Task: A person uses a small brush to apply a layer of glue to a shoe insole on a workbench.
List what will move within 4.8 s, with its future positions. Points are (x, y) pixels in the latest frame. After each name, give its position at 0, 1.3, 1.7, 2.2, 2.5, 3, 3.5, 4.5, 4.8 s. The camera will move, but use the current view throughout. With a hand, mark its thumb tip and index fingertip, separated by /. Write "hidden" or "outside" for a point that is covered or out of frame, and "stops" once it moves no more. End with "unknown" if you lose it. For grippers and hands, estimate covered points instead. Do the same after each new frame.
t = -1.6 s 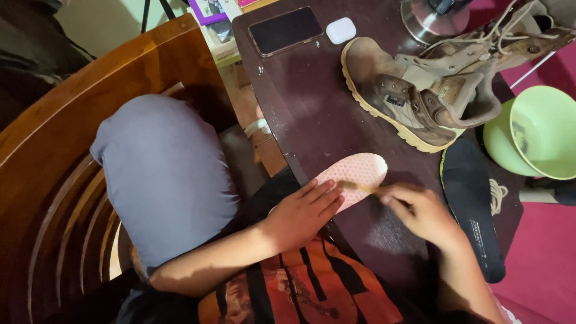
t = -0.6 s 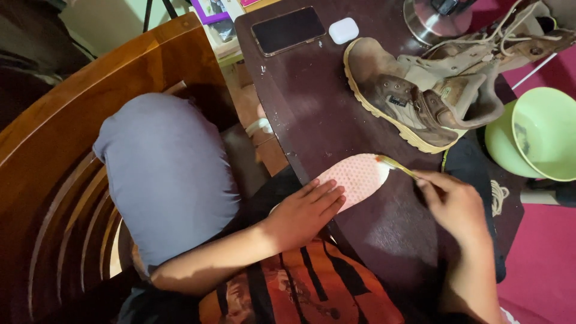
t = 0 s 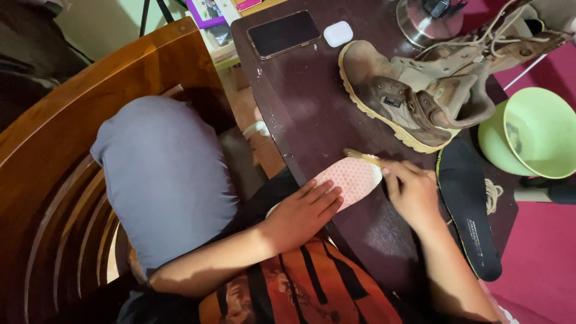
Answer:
pink shoe insole: (328, 190) (331, 192) (336, 191) (336, 189) (337, 190) (337, 195) (352, 206) (365, 225) (365, 227)
yellow toothbrush: (382, 163) (417, 190) (390, 183) (376, 186) (396, 197) (394, 200) (372, 190) (367, 151) (366, 157)
left hand: (327, 212)/(341, 200) (318, 210)/(337, 201) (330, 242)/(342, 203) (345, 239)/(349, 198) (337, 237)/(348, 196) (337, 220)/(338, 184) (347, 238)/(342, 192) (345, 255)/(354, 213) (347, 255)/(356, 213)
right hand: (387, 171)/(378, 170) (431, 197)/(417, 190) (400, 192)/(391, 181) (380, 194)/(372, 188) (403, 205)/(395, 197) (406, 209)/(391, 200) (389, 198)/(372, 189) (366, 155)/(360, 156) (363, 165)/(360, 164)

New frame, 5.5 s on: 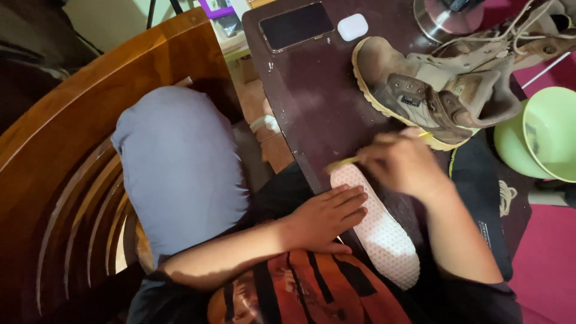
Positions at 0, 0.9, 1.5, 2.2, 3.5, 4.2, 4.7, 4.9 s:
pink shoe insole: (373, 226) (375, 228) (375, 228) (376, 226) (356, 168) stops
yellow toothbrush: (376, 153) (393, 182) (376, 189) (408, 161) (358, 208) (391, 176) (367, 209) (407, 177)
left hand: (355, 254)/(364, 212) (354, 255)/(367, 211) (351, 255)/(365, 211) (357, 242)/(367, 208) (333, 206)/(337, 168) (332, 211)/(331, 172) (331, 212)/(326, 179) (330, 215)/(324, 182)
right hand: (366, 165)/(364, 163) (395, 190)/(388, 184) (375, 196)/(367, 192) (413, 168)/(409, 160) (367, 216)/(348, 204) (395, 191)/(387, 180) (376, 218)/(359, 211) (418, 192)/(405, 173)

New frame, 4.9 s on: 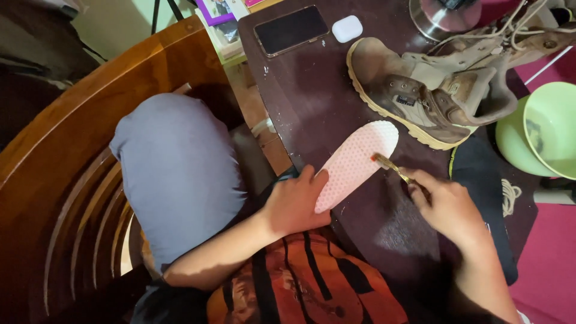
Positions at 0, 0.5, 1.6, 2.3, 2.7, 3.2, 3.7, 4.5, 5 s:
pink shoe insole: (349, 170) (348, 172) (333, 188) (334, 189) (334, 188) (333, 188) (351, 178) stops
yellow toothbrush: (404, 176) (405, 172) (392, 185) (393, 174) (382, 188) (396, 169) (390, 181) (384, 177) (409, 155)
left hand: (327, 215)/(321, 183) (325, 215)/(319, 186) (327, 226)/(339, 187) (326, 224)/(338, 189) (327, 226)/(338, 188) (327, 227)/(338, 187) (303, 213)/(328, 186) (328, 226)/(342, 189) (329, 225)/(342, 189)
right hand: (415, 191)/(402, 172) (411, 193)/(403, 183) (407, 200)/(390, 188) (401, 192)/(393, 187) (389, 199)/(373, 188) (404, 181)/(392, 164) (400, 196)/(386, 177) (394, 192)/(384, 186) (412, 170)/(405, 156)

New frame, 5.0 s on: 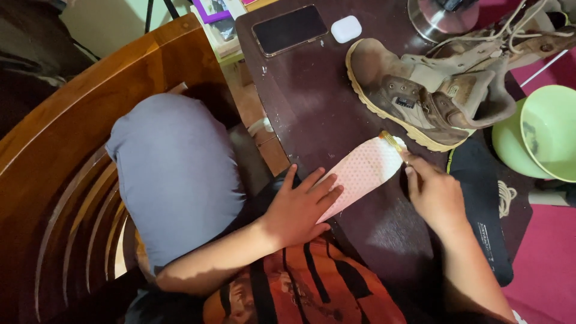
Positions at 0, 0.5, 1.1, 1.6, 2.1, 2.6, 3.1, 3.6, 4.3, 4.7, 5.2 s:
yellow toothbrush: (407, 157) (379, 179) (394, 177) (355, 208) (367, 196) (395, 178) (375, 208) (378, 191) (431, 182) (391, 189) (411, 182)
left hand: (327, 228)/(340, 191) (326, 228)/(339, 191) (334, 217)/(330, 180) (337, 216)/(327, 178) (338, 215)/(330, 182) (337, 217)/(329, 181) (335, 213)/(331, 181) (333, 210)/(334, 181) (333, 211)/(333, 182) (333, 210)/(336, 183) (330, 209)/(335, 187)
right hand: (410, 173)/(403, 159) (378, 190)/(372, 184) (402, 192)/(401, 178) (367, 221)/(348, 206) (380, 212)/(370, 207) (405, 190)/(396, 173) (384, 217)/(367, 206) (367, 197)/(364, 194) (422, 187)/(413, 184) (381, 197)/(376, 195) (401, 186)/(394, 188)

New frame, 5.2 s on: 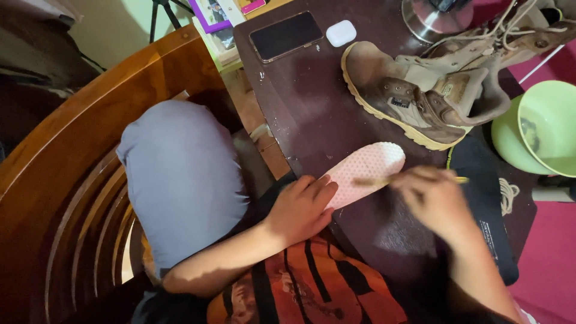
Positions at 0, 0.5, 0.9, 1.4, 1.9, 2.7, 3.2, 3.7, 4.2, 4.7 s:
pink shoe insole: (348, 181) (351, 184) (344, 183) (342, 182) (336, 181) (334, 182) (335, 182) (336, 182) stops
yellow toothbrush: (409, 181) (401, 182) (396, 189) (418, 178) (424, 175) (412, 170) (416, 161) (408, 165) (405, 161) (418, 170)
left hand: (329, 209)/(334, 188) (332, 196)/(336, 178) (330, 229)/(336, 183) (317, 221)/(331, 186) (314, 213)/(327, 182) (312, 213)/(325, 184) (325, 214)/(327, 184) (325, 213)/(327, 183) (329, 218)/(332, 187) (328, 220)/(333, 184)
right hand: (400, 185)/(393, 187) (389, 185)/(384, 183) (383, 190)/(379, 191) (406, 178)/(401, 177) (406, 173)/(404, 170) (410, 175)/(403, 169) (418, 166)/(415, 163) (413, 171)/(407, 165) (401, 169)/(398, 164) (426, 178)/(418, 171)

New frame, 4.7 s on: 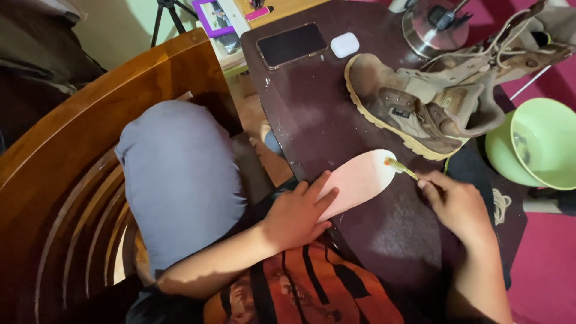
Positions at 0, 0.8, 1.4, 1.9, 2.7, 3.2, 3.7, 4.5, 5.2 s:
pink shoe insole: (343, 189) (345, 189) (346, 189) (346, 190) (348, 187) (352, 187) (355, 188) stops
yellow toothbrush: (418, 178) (415, 190) (412, 192) (408, 189) (414, 181) (376, 210) (398, 187) (385, 182) (375, 202)
left hand: (330, 225)/(336, 189) (328, 224)/(336, 190) (329, 225)/(336, 190) (327, 227)/(329, 187) (332, 226)/(330, 186) (333, 225)/(333, 186) (337, 224)/(339, 178) (341, 228)/(340, 169) (332, 238)/(339, 175)
right hand: (425, 187)/(418, 179) (417, 198)/(412, 201) (415, 200)/(409, 201) (415, 198)/(408, 199) (420, 187)/(411, 180) (376, 210)/(367, 210) (403, 197)/(396, 192) (385, 192)/(384, 190) (383, 212)/(374, 203)

